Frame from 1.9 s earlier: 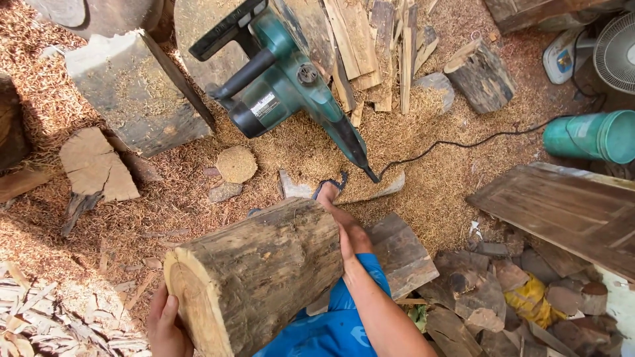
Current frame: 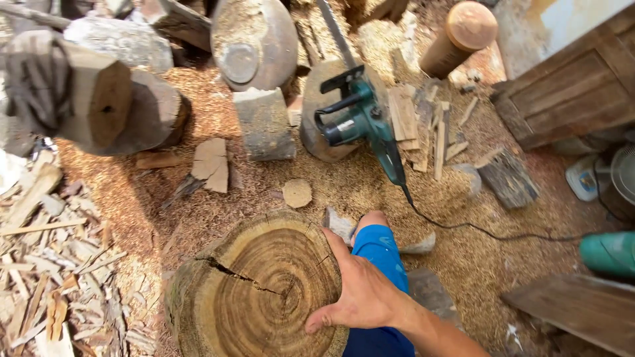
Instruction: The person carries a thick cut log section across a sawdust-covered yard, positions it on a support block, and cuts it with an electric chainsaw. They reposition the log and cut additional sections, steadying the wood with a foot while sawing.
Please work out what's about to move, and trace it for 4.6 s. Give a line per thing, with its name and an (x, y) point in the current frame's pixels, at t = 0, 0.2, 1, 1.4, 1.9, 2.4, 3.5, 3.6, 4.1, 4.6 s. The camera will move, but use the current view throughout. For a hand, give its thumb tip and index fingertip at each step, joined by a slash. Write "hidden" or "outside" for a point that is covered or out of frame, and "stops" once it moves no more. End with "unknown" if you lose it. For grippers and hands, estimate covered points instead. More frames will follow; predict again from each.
thick cracked log section: (260, 290) (229, 311) (226, 189) (176, 136) (180, 146) (143, 137) (162, 167) (182, 166) (289, 183) (316, 194)
right hand: (311, 331)/(326, 226) outside/(281, 238) (244, 146)/(242, 133) (211, 103)/(220, 108) (259, 130)/(266, 135) (246, 157)/(256, 161) (260, 170)/(262, 170) (268, 172)/(269, 172) (332, 214)/(323, 209) (339, 249)/(331, 238)

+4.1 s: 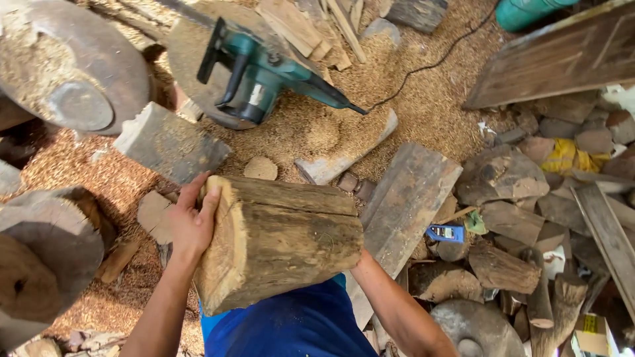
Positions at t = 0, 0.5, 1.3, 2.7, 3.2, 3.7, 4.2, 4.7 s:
thick cracked log section: (280, 241) (310, 220) (349, 155) (338, 237) (264, 203) (132, 53) (144, 8) (162, 1)
teal electric chainsaw: (253, 69) (253, 69) (253, 69) (253, 69) (253, 69) (253, 69) (253, 69) (278, 31)
left hand: (227, 194)/(214, 175) (286, 141)/(278, 145) (372, 98)/(356, 101) (335, 178)/(303, 165) (227, 144)/(214, 146) outside outside outside
right hand: (337, 216)/(324, 212) (368, 231)/(352, 225) (391, 260)/(382, 248) (385, 243)/(368, 234) (315, 174)/(295, 175) (231, 83)/(214, 95) (272, 103)/(264, 111) (262, 41)/(262, 52)

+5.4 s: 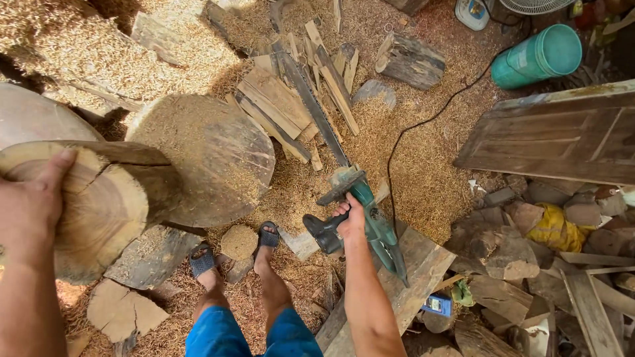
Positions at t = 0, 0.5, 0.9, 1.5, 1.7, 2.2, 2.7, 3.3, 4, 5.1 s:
thick cracked log section: (112, 201) (118, 202) (145, 181) (159, 172) (167, 172) (162, 195) (164, 204) stops
teal electric chainsaw: (359, 206) (351, 192) (337, 190) (247, 227) stops
right hand: (348, 193)/(349, 201) (352, 196)/(345, 199) (308, 204)/(317, 194) (159, 99)/(185, 94) (165, 96)/(185, 94) (174, 124)/(177, 127) (192, 140)/(187, 143) (193, 139)/(186, 146) stops

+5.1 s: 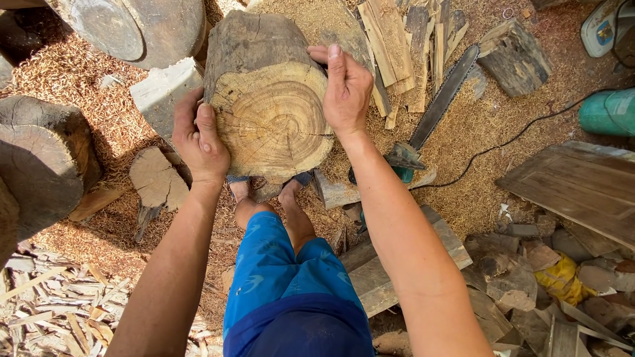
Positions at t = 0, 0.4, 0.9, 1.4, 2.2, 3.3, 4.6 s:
left hand: (207, 105)/(201, 90) (205, 107)/(199, 93) (206, 109)/(201, 94) (202, 113)/(201, 97) (209, 121)/(204, 103) (212, 123)/(206, 103) (217, 142)/(207, 116)
right hand: (335, 50)/(313, 51) (333, 46)/(311, 50) (319, 50)/(310, 51) (318, 54)/(312, 54) (321, 57)/(314, 56) (330, 59)/(317, 60) (363, 82)/(339, 83)

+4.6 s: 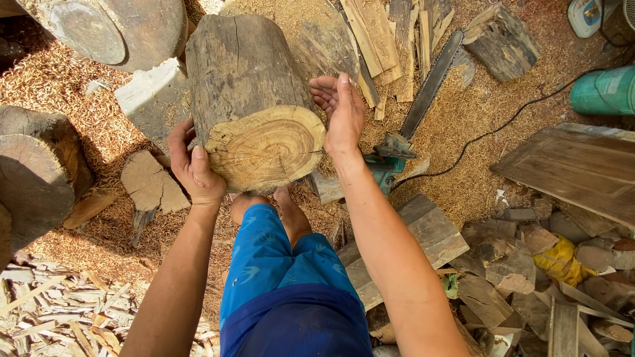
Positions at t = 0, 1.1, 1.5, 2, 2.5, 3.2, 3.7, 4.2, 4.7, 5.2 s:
thick cracked log section: (253, 104) (253, 114) (261, 128) (308, 170) (301, 106) (302, 103) (295, 99) (295, 99) (292, 108) (294, 88)
left hand: (201, 148)/(190, 121) (213, 160)/(203, 134) (218, 160)/(253, 150) (265, 161)/(277, 179) (245, 149)/(239, 124) (263, 122)/(244, 98) (348, 168)/(337, 119) (277, 194)/(275, 185) (253, 85)/(229, 80) (258, 66)/(229, 66)
right hand: (346, 77)/(322, 80) (328, 103)/(316, 99) (343, 133)/(332, 129) (345, 128)/(346, 125) (390, 109)/(361, 96) (333, 108)/(367, 90) (352, 229)/(367, 214) (358, 208)/(365, 199) (328, 63)/(343, 45) (340, 46)/(338, 42)

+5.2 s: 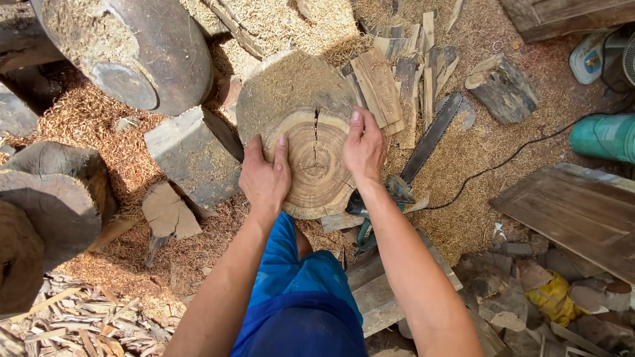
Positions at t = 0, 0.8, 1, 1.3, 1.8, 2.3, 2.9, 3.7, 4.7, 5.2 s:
thick cracked log section: (314, 159) (312, 170) (311, 183) (307, 201) (307, 221) (308, 193) (346, 133) (275, 120) stops
left hand: (282, 141)/(256, 137) (285, 182)/(265, 166) (283, 219)/(260, 197) (271, 252)/(252, 220) (258, 205)/(281, 220) (278, 203)/(272, 186) (336, 180)/(307, 160) (297, 210)/(292, 205) (423, 312)/(414, 280) (385, 234)/(375, 217)
right hand: (354, 116)/(353, 109) (351, 158)/(359, 149) (338, 204)/(356, 187) (324, 247)/(347, 224) (349, 226)/(350, 221) (371, 181)/(359, 185) (372, 159)/(400, 154) (360, 270)/(367, 248) (438, 312)/(407, 289) outside

